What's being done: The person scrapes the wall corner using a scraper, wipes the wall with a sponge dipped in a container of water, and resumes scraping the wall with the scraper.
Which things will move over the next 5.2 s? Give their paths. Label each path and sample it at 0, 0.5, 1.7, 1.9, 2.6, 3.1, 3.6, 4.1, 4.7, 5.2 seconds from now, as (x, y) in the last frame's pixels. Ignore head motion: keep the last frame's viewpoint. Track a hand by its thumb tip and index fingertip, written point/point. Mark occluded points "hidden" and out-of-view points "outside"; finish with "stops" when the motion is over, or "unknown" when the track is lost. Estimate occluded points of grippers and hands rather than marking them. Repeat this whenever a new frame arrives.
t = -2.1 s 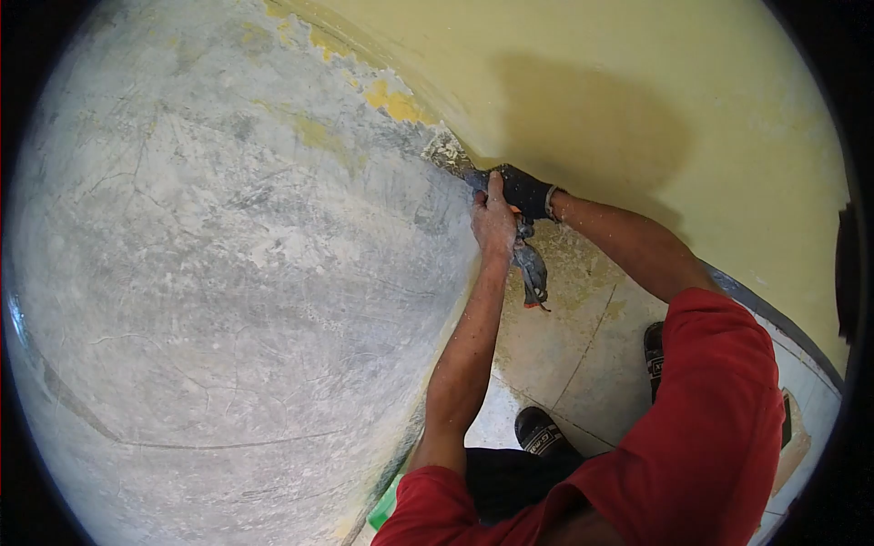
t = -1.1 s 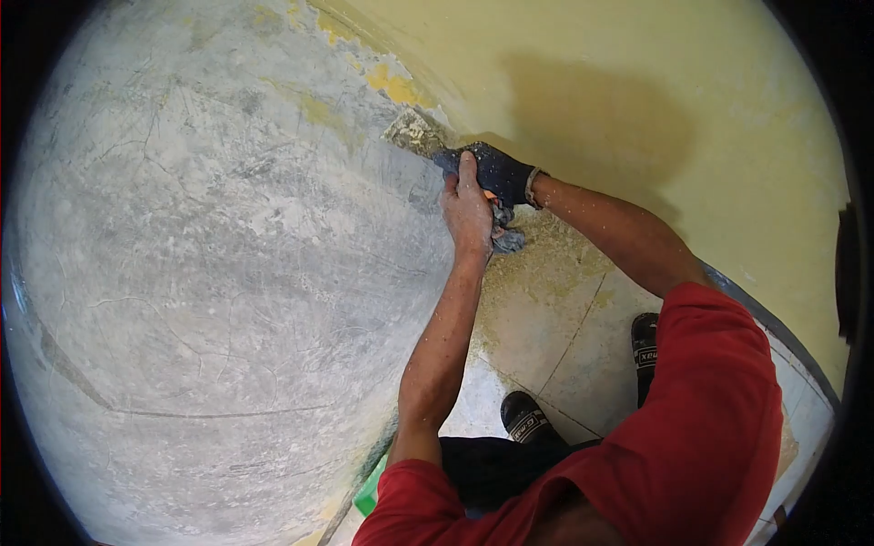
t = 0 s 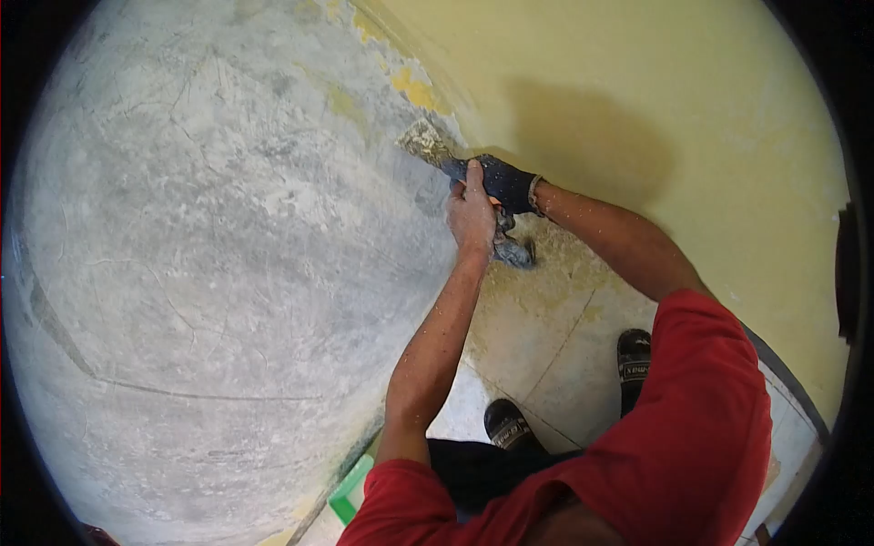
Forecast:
paint scraper with orange handle: (444, 158) (407, 97) (448, 171) (450, 171) (452, 153) (459, 146) (451, 152) (445, 148) (447, 158) (440, 149)
gray and orange wiping rag: (508, 242) (481, 179) (444, 264) (453, 290) (480, 286) (493, 274) (499, 278) (492, 278) (496, 285) (514, 271)
left hand: (464, 152)/(476, 179) (444, 112)/(465, 148) (448, 204)/(439, 199) (481, 223)/(447, 197) (502, 195)/(460, 178) (500, 193)/(462, 183) (505, 201)/(474, 189) (490, 179)/(473, 179) (514, 200)/(469, 197) (518, 194)/(480, 184)
right hand: (461, 171)/(461, 153) (452, 160)/(446, 148) (455, 211)/(455, 189) (452, 206)/(449, 188) (461, 166)/(447, 173) (461, 162)/(452, 173) (488, 162)/(463, 154) (461, 156)/(443, 144) (477, 180)/(462, 166) (499, 156)/(470, 155)

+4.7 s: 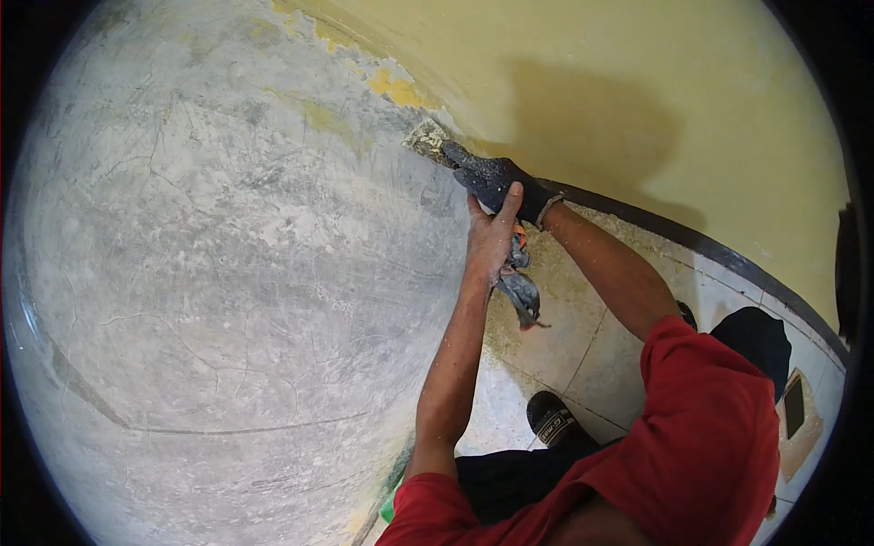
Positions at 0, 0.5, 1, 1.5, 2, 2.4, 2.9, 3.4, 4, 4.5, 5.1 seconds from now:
paint scraper with orange handle: (444, 154) (434, 146) (405, 120) (442, 143) (410, 121) (418, 129) (387, 104) (422, 141) (427, 143) (411, 111) (440, 128)
gray and orange wiping rag: (518, 280) (533, 262) (525, 245) (543, 256) (521, 244) (533, 253) (523, 234) (527, 275) (536, 278) (518, 240) (519, 267)
left hand: (520, 186)/(475, 190) (524, 179)/(484, 175) (503, 156)/(466, 154) (523, 174)/(493, 170) (497, 158)/(477, 156) (510, 168)/(484, 167) (480, 133)/(463, 129) (501, 171)/(476, 172) (514, 181)/(470, 184) (495, 150)/(463, 154) (510, 171)/(467, 172)
right hand: (480, 172)/(462, 159) (498, 142)/(468, 146) (470, 118)/(435, 119) (493, 148)/(459, 146) (473, 133)/(449, 133) (484, 138)/(459, 137) (454, 103)/(424, 107) (460, 151)/(438, 143) (495, 135)/(453, 136) (474, 122)/(448, 129) (488, 130)/(457, 128)

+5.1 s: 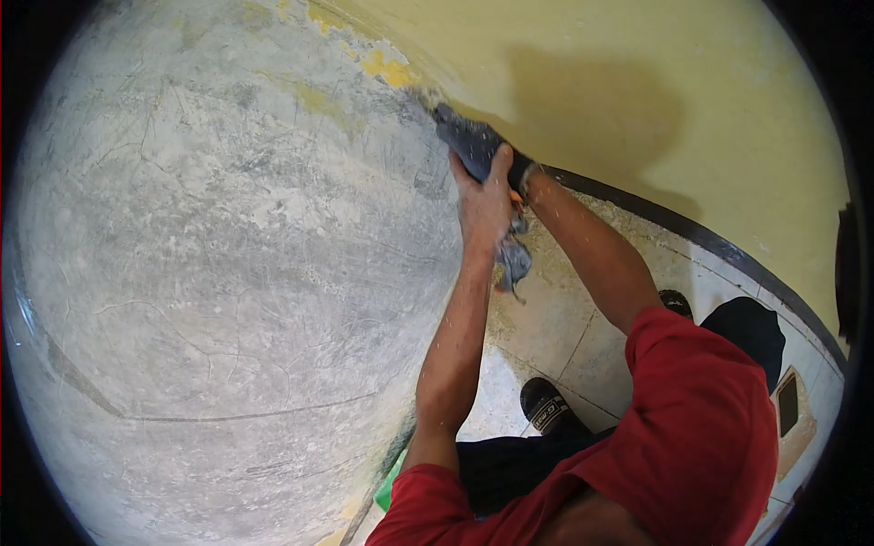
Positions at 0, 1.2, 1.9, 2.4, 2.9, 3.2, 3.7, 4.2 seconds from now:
paint scraper with orange handle: (434, 109) (449, 122) (443, 123) (443, 109) (441, 114) (442, 113) (434, 119) (422, 123)
gray and orange wiping rag: (513, 251) (513, 247) (511, 265) (507, 232) (518, 242) (522, 238) (514, 238) (511, 264)
left hand: (505, 153)/(461, 155) (517, 170)/(473, 156) (503, 160)/(474, 154) (492, 145)/(470, 143) (502, 143)/(480, 142) (500, 147)/(475, 148) (494, 150)/(472, 151) (481, 162)/(454, 157)
right hand: (483, 112)/(452, 110) (502, 115)/(468, 111) (478, 118)/(450, 117) (475, 103)/(452, 106) (488, 99)/(463, 106) (493, 98)/(464, 101) (477, 102)/(452, 106) (457, 121)/(435, 128)

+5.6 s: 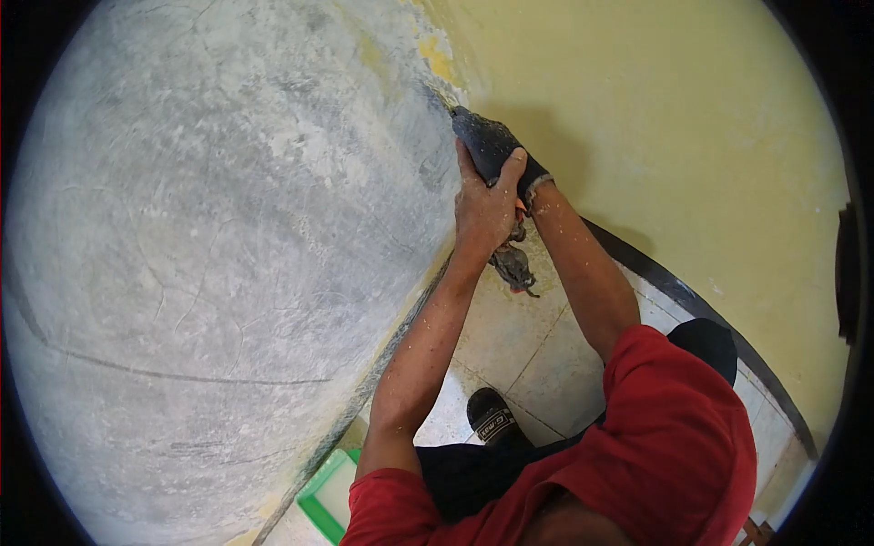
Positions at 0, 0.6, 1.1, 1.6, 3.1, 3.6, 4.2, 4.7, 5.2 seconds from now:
paint scraper with orange handle: (449, 108) (465, 133) (487, 151) (406, 207) (350, 250) (317, 298) (337, 309) (342, 273) (362, 248)
gray and orange wiping rag: (512, 258) (466, 245) (458, 366) outside (366, 485) hidden hidden hidden hidden
left hand: (521, 152)/(484, 141) (452, 148)/(454, 166) (476, 288)/(475, 322) outside (381, 437)/(381, 440) (372, 491)/(382, 490) (374, 460)/(376, 470) (341, 443)/(344, 449) (310, 463)/(312, 465)
right hand: (472, 135)/(455, 127) (468, 173)/(469, 156) (491, 162)/(486, 172) (421, 224)/(413, 232) (353, 281)/(353, 271) (329, 333)/(328, 314) (351, 336)/(345, 307) (355, 307)/(348, 281) (374, 280)/(363, 265)

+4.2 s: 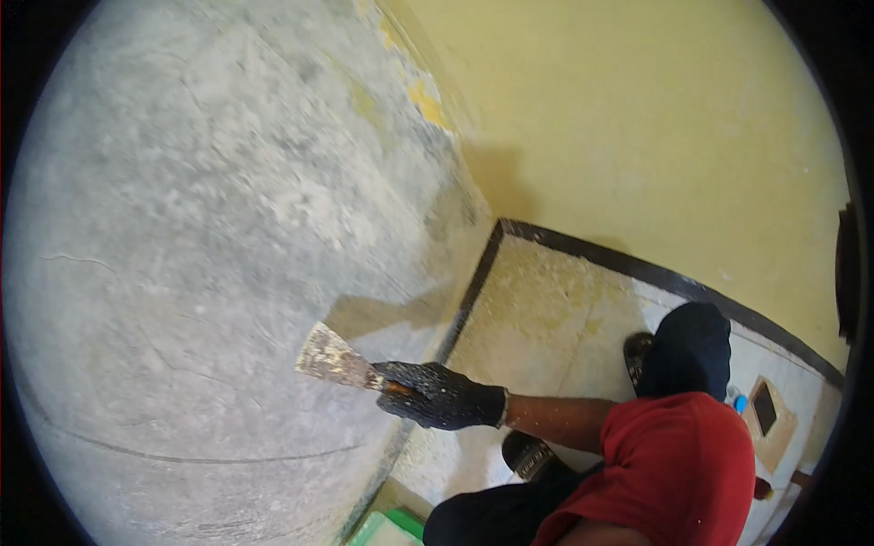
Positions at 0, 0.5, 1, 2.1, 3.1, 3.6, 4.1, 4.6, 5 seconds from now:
paint scraper with orange handle: (366, 377) (369, 339) (388, 310) (450, 220) (550, 167) (516, 191) (568, 187) (499, 207) (527, 202)
gray and orange wiping rag: hidden hidden hidden hidden (380, 128) outside (427, 197) hidden (404, 97)
left hand: (414, 520)/(418, 529) (378, 508)/(381, 513) (349, 533)/(351, 534) unknown
right hand: (387, 403)/(374, 373) (389, 372)/(374, 346) (407, 341)/(390, 327) (471, 250)/(453, 245) (558, 187)/(550, 191) (522, 205)/(514, 208) (570, 202)/(574, 217) (505, 226)/(507, 237) (530, 218)/(531, 231)

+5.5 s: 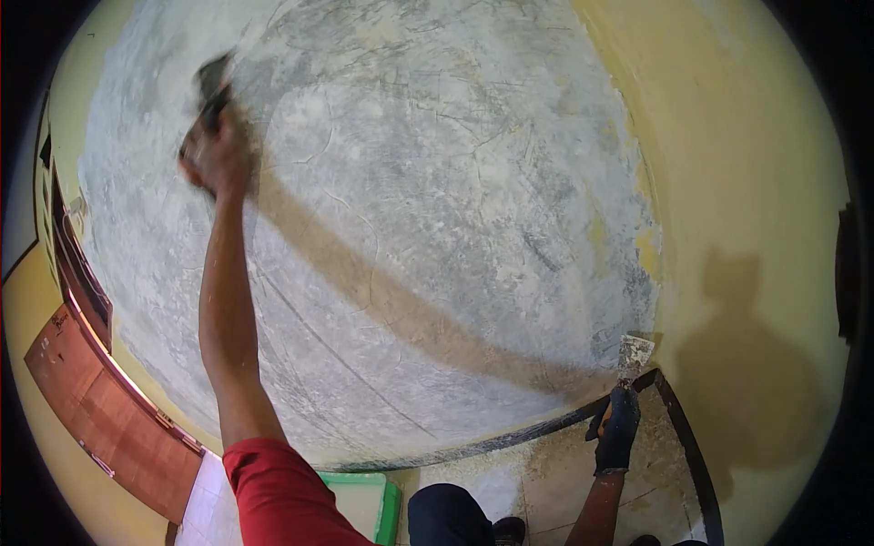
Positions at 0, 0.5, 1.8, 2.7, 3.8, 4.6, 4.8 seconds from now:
paint scraper with orange handle: (627, 377) (636, 373) (662, 388) (660, 401) (661, 401) (600, 396) (592, 396)
gray and orange wiping rag: (209, 109) (314, 99) (615, 253) (610, 349) (599, 343) (294, 502) outside
left hand: (230, 112)/(212, 114) (370, 110)/(347, 92) (598, 275)/(608, 262) (600, 370)/(613, 354) (579, 376)/(594, 364) (297, 495)/(294, 495) (288, 544)/outside
right hand: (623, 391)/(616, 401) (628, 387)/(622, 399) (654, 400)/(648, 404) (655, 409)/(650, 414) (654, 407)/(649, 414) (601, 410)/(596, 403) (598, 405)/(589, 403)

